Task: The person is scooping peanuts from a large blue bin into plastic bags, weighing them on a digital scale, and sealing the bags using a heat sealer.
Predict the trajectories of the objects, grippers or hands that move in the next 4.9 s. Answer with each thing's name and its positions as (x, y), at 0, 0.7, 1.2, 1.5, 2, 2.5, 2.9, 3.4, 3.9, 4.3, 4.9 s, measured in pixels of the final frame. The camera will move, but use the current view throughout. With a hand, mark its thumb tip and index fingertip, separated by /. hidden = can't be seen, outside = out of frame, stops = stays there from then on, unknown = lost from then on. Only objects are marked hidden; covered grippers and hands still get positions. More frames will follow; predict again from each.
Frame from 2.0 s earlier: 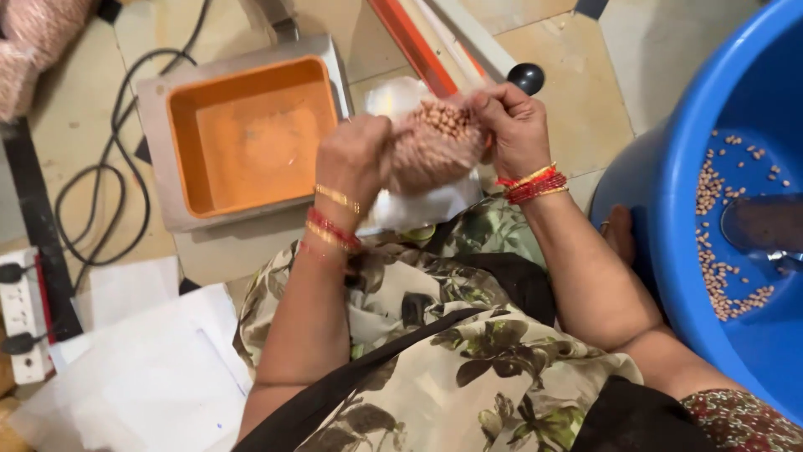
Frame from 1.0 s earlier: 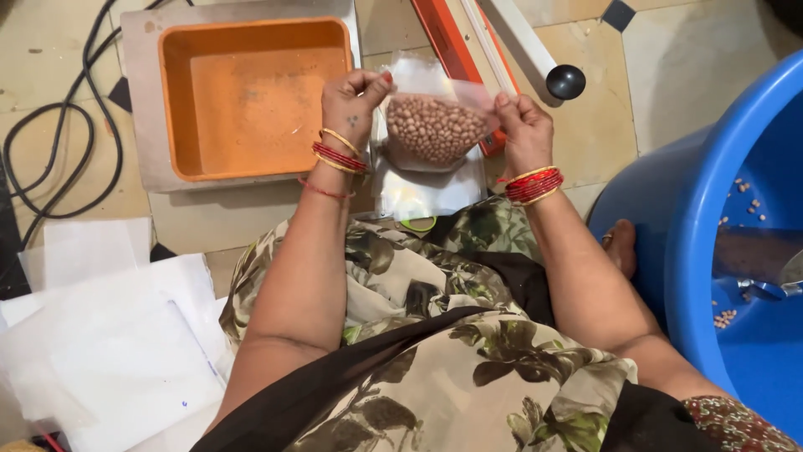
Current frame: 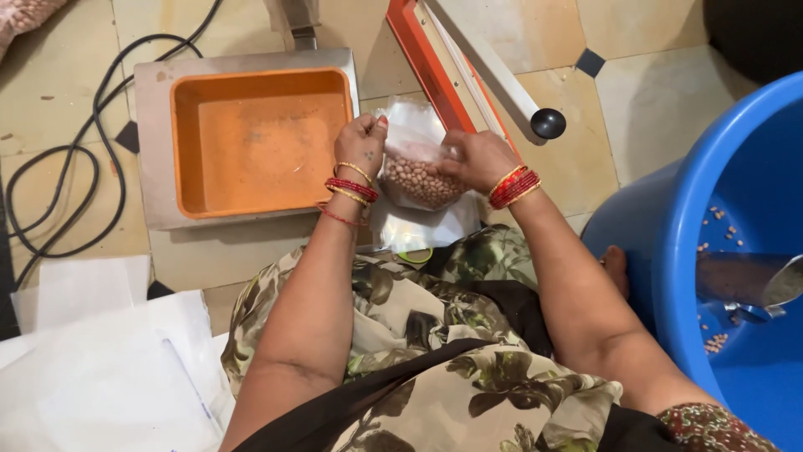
clear bag full of peanuts: (422, 176) (436, 138) (438, 135) (437, 133) (434, 132) (440, 125) (439, 122) (436, 118) (443, 120) (450, 123) (434, 127)
orange heat sealer with lever: (458, 69) (458, 69) (458, 69) (458, 69) (461, 81) (470, 79) (473, 74) (468, 67) (486, 76) stops
left hand: (386, 116)/(380, 135) (448, 202)/(446, 188) (432, 199)/(412, 180) (437, 194)/(412, 178) (437, 194)/(421, 179) (456, 161)/(444, 149) (470, 178)/(455, 168) (425, 146)/(406, 140) (424, 149)/(396, 138) (419, 153)/(402, 141) (417, 151)/(391, 148)
right hand: (434, 160)/(451, 140) (479, 108)/(490, 113) (504, 106)/(491, 115) (604, 52)/(575, 70) (526, 103)/(528, 111) (538, 97)/(543, 97) (544, 86)/(540, 99) (550, 86)/(541, 98) (501, 113)/(501, 112) (427, 171)/(428, 154) (471, 133)/(466, 155)

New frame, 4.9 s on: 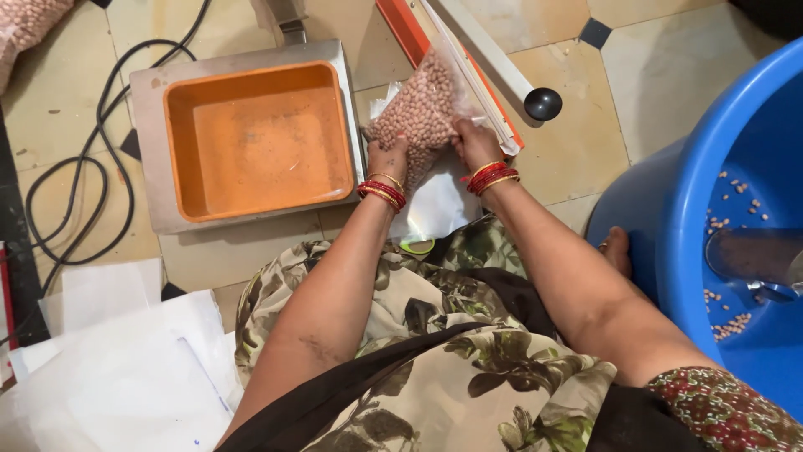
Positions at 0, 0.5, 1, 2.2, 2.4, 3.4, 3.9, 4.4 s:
clear bag full of peanuts: (420, 113) (458, 173) (465, 253) hidden hidden hidden hidden hidden
stack of empty plastic bags: (433, 201) (433, 201) (433, 201) (433, 201) (433, 201) (447, 137) (442, 138) (467, 143)
left hand: (406, 139)/(382, 138) (415, 153)/(442, 132) (440, 228)/(452, 220) (413, 158)/(414, 137) (430, 224)/(429, 208) (430, 150)/(388, 124) (423, 156)/(387, 145) (423, 151)/(421, 133)
right hand: (458, 117)/(455, 139) (506, 138)/(501, 156) (501, 198)/(469, 203) (488, 203)/(471, 202) (489, 191)/(473, 195) (472, 142)/(467, 159) (463, 158)/(479, 165) (457, 159)/(468, 164)

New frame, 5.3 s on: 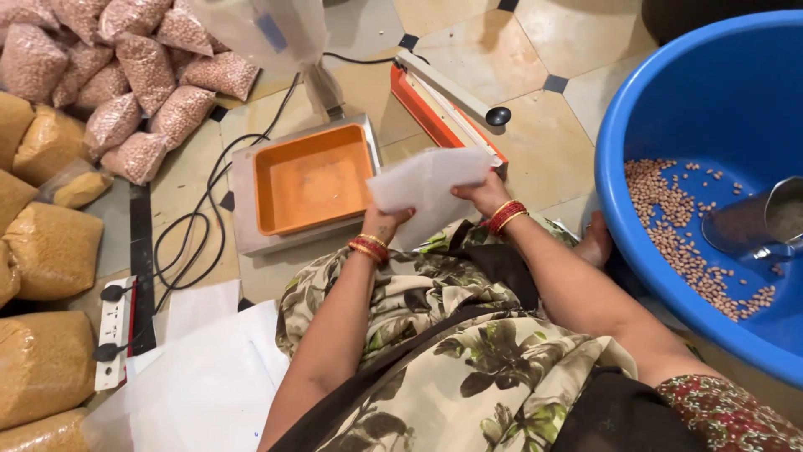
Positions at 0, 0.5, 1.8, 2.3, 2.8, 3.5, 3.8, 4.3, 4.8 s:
orange heat sealer with lever: (445, 116) (445, 116) (445, 116) (445, 116) (445, 116) (446, 124) (449, 123) (446, 132) (446, 132)
stack of empty plastic bags: (430, 188) (442, 193) (425, 189) (441, 200) (442, 198) (438, 201) (434, 203) (428, 196) (418, 192)
left hand: (412, 212)/(408, 200) (415, 212)/(411, 205) (395, 198)/(393, 202) (410, 220)/(402, 210) (446, 252)/(438, 226) (439, 234)/(431, 234) (442, 231)/(424, 235) (428, 215)/(419, 220) (419, 224)/(426, 215)
right hand: (451, 189)/(453, 175) (459, 198)/(466, 191) (458, 192)/(458, 188) (472, 201)/(473, 185) (475, 195)/(485, 191) (477, 187)/(483, 191) (470, 184)/(479, 183) (464, 203)/(456, 202) (455, 216)/(450, 219)

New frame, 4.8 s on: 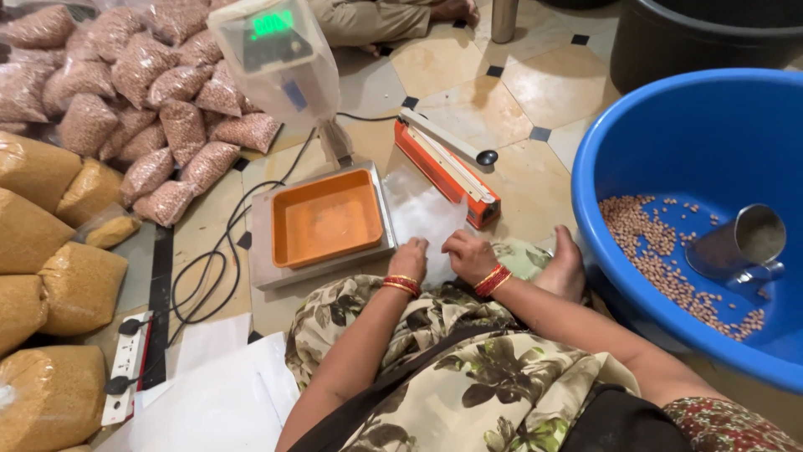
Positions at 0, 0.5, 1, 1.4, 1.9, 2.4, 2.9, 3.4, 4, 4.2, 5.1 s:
single clear plastic bag: (433, 223) (433, 240) (436, 244) (437, 247) (420, 231) (422, 185) (486, 205) (529, 182) (591, 192) (591, 193) (515, 183)
steel scoop with handle: (738, 245) (738, 245) (738, 245) (738, 245) (738, 245) (697, 260) (676, 259) (725, 264) (721, 282) (698, 296) (663, 252)
large blue plastic tub: (703, 226) (703, 226) (703, 226) (703, 226) (703, 226) (703, 226) (722, 275) (714, 278) (718, 295) (715, 299) (677, 295)
left hand: (422, 257)/(428, 248) (411, 263)/(427, 243) (409, 262)/(420, 235) (406, 265)/(412, 233) (408, 264)/(392, 228) (428, 223)/(394, 202) (581, 228)/(552, 211) (562, 243)/(561, 189) (593, 270)/(593, 202) (592, 270)/(590, 199) (544, 233)/(529, 184)
right hand: (453, 245)/(448, 248) (459, 257)/(449, 247) (446, 289)/(439, 286) (622, 269)/(621, 253) (736, 266)/(748, 250) (695, 306)/(734, 291) (678, 244)/(694, 256) (723, 284)/(741, 294) (688, 318)/(695, 304) (660, 325)/(669, 311) (735, 260)/(740, 270)

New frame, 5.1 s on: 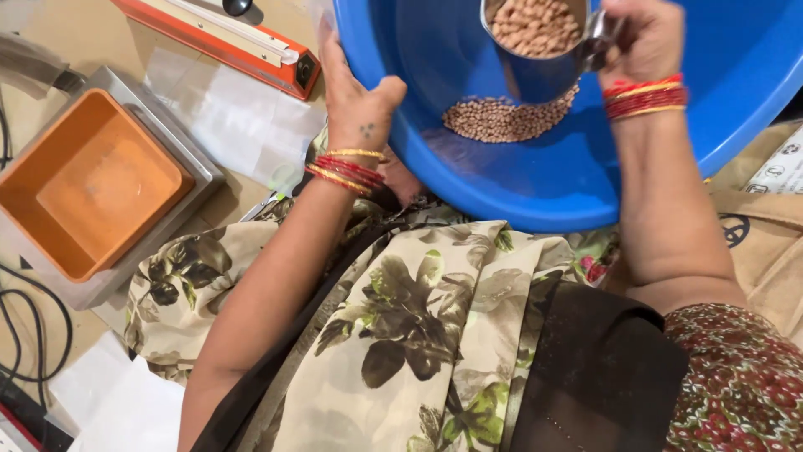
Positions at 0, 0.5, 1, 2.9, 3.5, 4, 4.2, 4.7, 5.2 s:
single clear plastic bag: (321, 25) (283, 74) (265, 131) (117, 143) (96, 146) stops
steel scoop with handle: (537, 44) (485, 43) (380, 40) outside outside outside outside (607, 191) (541, 171)
large blue plastic tub: (565, 88) (542, 35) (542, 35) (542, 35) (587, 10) (529, 14) (500, 17) outside outside
left hand: (395, 82)/(345, 14) (232, 118)/(261, 100) (261, 167)/(232, 119) (170, 157)/(88, 142) outside outside (345, 1)/outside (339, 68)/(298, 5) (357, 116)/(315, 72)

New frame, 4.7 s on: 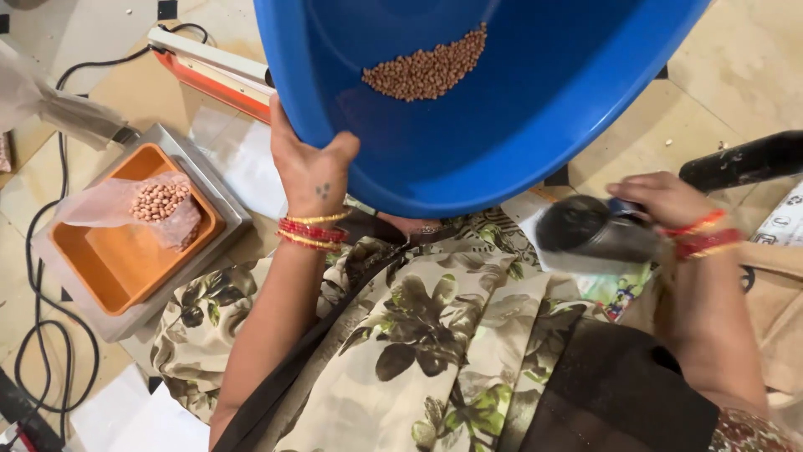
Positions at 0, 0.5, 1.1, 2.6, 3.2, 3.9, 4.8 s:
steel scoop with handle: (596, 235) (538, 210) (537, 200) (540, 210) (536, 206) hidden (561, 190)
large blue plastic tub: (464, 75) (483, 60) (476, 71) (522, 115) (535, 106) (610, 144) (474, 115)
left hand: (345, 133)/(312, 85) (360, 173)/(324, 139) (384, 226)/(344, 210) (410, 249)/(374, 205) (392, 248)/(373, 201) (418, 251)/(389, 210) (374, 206)/(324, 166)
right hand: (613, 187)/(613, 204) (569, 172)/(563, 180) (573, 165)/(565, 177) (565, 168)/(556, 176) (567, 167)/(555, 178) (556, 154)/(543, 169) (602, 180)/(594, 180)

